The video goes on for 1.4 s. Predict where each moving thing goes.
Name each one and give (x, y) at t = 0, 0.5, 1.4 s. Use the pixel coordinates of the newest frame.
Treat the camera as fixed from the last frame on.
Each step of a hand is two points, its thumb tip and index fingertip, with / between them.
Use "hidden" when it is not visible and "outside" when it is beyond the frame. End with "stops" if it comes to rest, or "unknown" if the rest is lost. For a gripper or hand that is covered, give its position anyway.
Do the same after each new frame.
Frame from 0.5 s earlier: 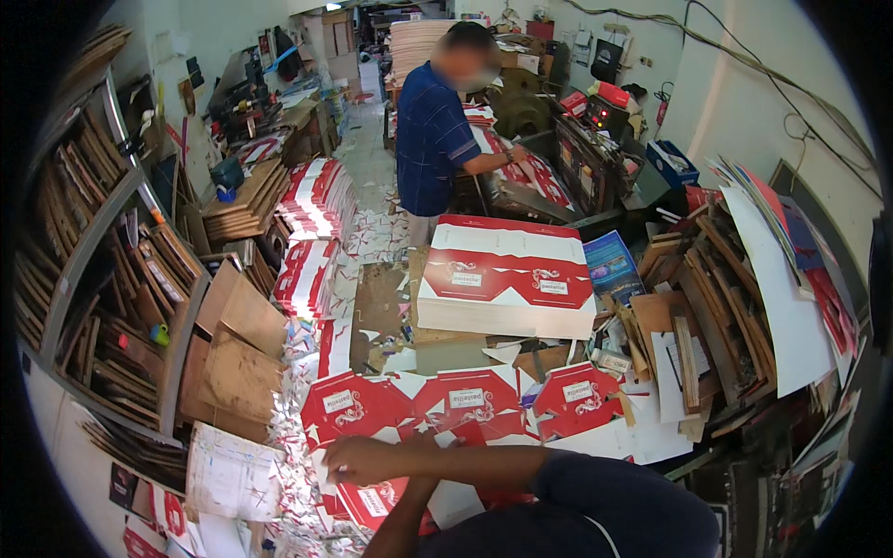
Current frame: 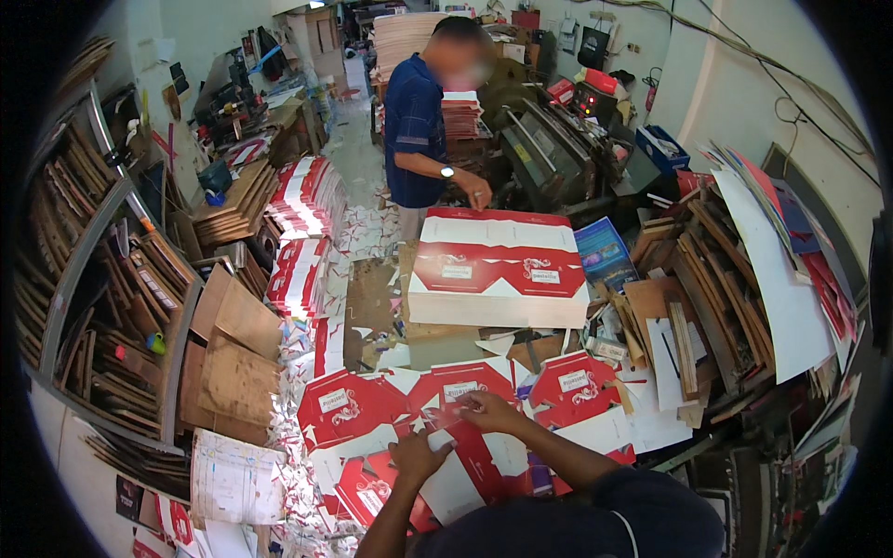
stack of red and white die-cut carton blanks: (470, 467) (464, 467) (432, 455)
left hand: (456, 447)/(424, 437) (455, 444)/(432, 428) outside
right hand: (456, 417)/(455, 402) (463, 437)/(458, 422) (476, 420)/(480, 425)

